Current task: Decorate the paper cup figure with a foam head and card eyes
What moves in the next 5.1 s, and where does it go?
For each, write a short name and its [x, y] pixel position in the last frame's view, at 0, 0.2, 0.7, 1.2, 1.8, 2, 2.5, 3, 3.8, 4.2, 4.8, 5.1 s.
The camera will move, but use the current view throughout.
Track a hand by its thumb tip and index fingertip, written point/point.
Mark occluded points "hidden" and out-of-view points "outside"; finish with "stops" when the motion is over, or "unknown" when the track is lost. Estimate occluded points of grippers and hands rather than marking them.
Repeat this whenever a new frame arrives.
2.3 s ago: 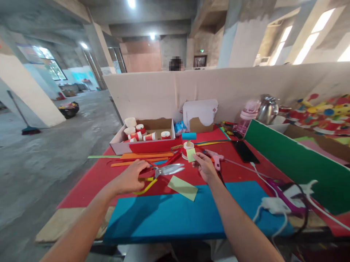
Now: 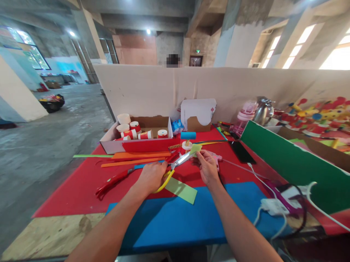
small light green card piece: [196, 149] [196, 149] [196, 149] [196, 149] [196, 149] [196, 149] [194, 150] [194, 150] [193, 150] [193, 150] [190, 152] [189, 152]
right hand: [197, 152]/[198, 153] [197, 152]/[198, 153] [197, 151]/[198, 153] [197, 151]/[198, 153] [198, 152]/[198, 153] [198, 151]/[199, 152] [195, 152]/[196, 154] [195, 152]/[196, 155] [193, 154]/[195, 154] [194, 153]/[193, 155] [190, 156]/[190, 158] [191, 155]/[190, 156]

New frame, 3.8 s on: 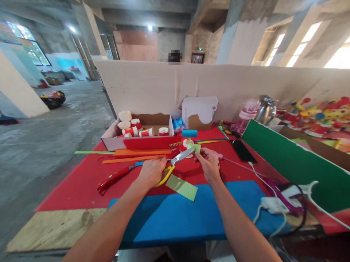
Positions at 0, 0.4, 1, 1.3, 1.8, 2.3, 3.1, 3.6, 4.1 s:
scissors with red and yellow handles: [172, 163] [172, 163] [173, 164] [173, 164] [173, 164] [174, 164] [174, 164] [174, 164] [165, 153]
small light green card piece: [195, 148] [195, 148] [192, 150] [191, 150] [190, 150] [191, 150] [191, 150] [190, 150] [187, 160]
left hand: [168, 167]/[163, 166] [169, 168]/[164, 167] [168, 168]/[166, 167] [168, 169]/[166, 167] [168, 169]/[167, 167] [169, 169]/[167, 168] [168, 169]/[167, 167] [170, 170]/[167, 168] [169, 159]/[167, 159]
right hand: [195, 151]/[196, 152] [195, 150]/[195, 152] [192, 154]/[191, 155] [193, 153]/[191, 154] [192, 153]/[190, 156] [192, 153]/[191, 157] [193, 153]/[190, 156] [193, 152]/[191, 156] [186, 161]/[186, 162]

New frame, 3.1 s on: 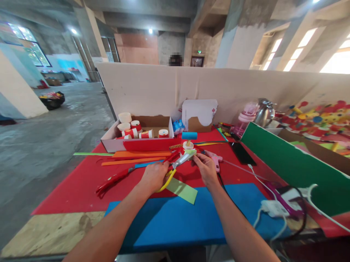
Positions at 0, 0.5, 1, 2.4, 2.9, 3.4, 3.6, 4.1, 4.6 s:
scissors with red and yellow handles: [173, 167] [174, 167] [165, 156] [170, 161] [168, 159] [174, 164] [174, 166] stops
small light green card piece: [191, 152] [190, 152] [187, 162] [178, 170] [181, 165] [197, 154] [201, 151] [201, 151] [198, 152]
left hand: [168, 171]/[166, 169] [170, 172]/[167, 170] [169, 161]/[167, 161] [176, 173]/[171, 170] [176, 169]/[171, 166] [172, 171]/[170, 165] [170, 171]/[169, 167] stops
right hand: [193, 155]/[190, 159] [193, 155]/[191, 158] [186, 163]/[186, 164] [179, 172]/[180, 173] [179, 167]/[178, 167] [194, 155]/[195, 155] [200, 152]/[200, 151] [199, 152]/[200, 150] [196, 153]/[198, 152]

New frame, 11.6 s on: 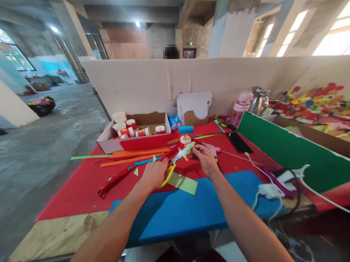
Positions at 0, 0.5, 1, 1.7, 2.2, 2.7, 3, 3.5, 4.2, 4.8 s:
scissors with red and yellow handles: [173, 162] [174, 162] [173, 161] [158, 149] [122, 160] [73, 196] [70, 199] stops
small light green card piece: [190, 147] [189, 147] [189, 147] [194, 146] [192, 147] [190, 149] [190, 151] [183, 152] [180, 152] [174, 151]
left hand: [170, 167]/[166, 166] [172, 167]/[167, 166] [169, 166]/[165, 165] [155, 155]/[152, 152] [119, 167]/[115, 166] [71, 199]/[61, 210] [123, 166]/[124, 167] [182, 156]/[186, 155] [181, 153]/[179, 151] [176, 149]/[174, 150]
right hand: [192, 148]/[193, 150] [190, 150]/[191, 151] [192, 149]/[192, 150] [195, 147]/[197, 146] [191, 149]/[194, 147] [188, 151]/[192, 150] [189, 152]/[193, 152] [186, 154]/[189, 155] [181, 157]/[177, 156] [212, 155]/[216, 157]

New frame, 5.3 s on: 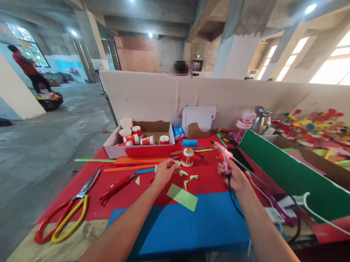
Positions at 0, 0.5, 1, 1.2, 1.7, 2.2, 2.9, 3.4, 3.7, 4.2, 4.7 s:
small light green card piece: [177, 164] [174, 163] [175, 165] [176, 166] [174, 167] [176, 172] hidden hidden hidden hidden hidden
pink hot glue gun: [224, 154] [200, 166] [197, 167] [195, 174] [219, 164] [214, 168] [216, 170] stops
curved light green card scrap: [194, 177] [194, 177] [194, 177] [194, 177] [194, 177] [194, 177] [194, 177] [194, 177] [192, 176] [186, 170] [181, 178]
left hand: [180, 163]/[177, 164] [176, 162]/[174, 165] [176, 165]/[175, 166] [176, 167]/[175, 168] [176, 166]/[174, 169] [176, 169]/[177, 174] [179, 173]/[182, 171] [178, 174]/[181, 173] [176, 168]/[179, 169] [115, 165]/[117, 166] [175, 178]/[174, 166]
right hand: [223, 156]/[221, 162] [197, 172]/[196, 174] [195, 175]/[193, 175] [193, 181]/[192, 180] [216, 169]/[216, 172] [215, 172]/[217, 175] [197, 162]/[197, 169] [195, 170]/[191, 169] [193, 177]/[190, 175] [190, 171]/[189, 173] [183, 175]/[183, 177]

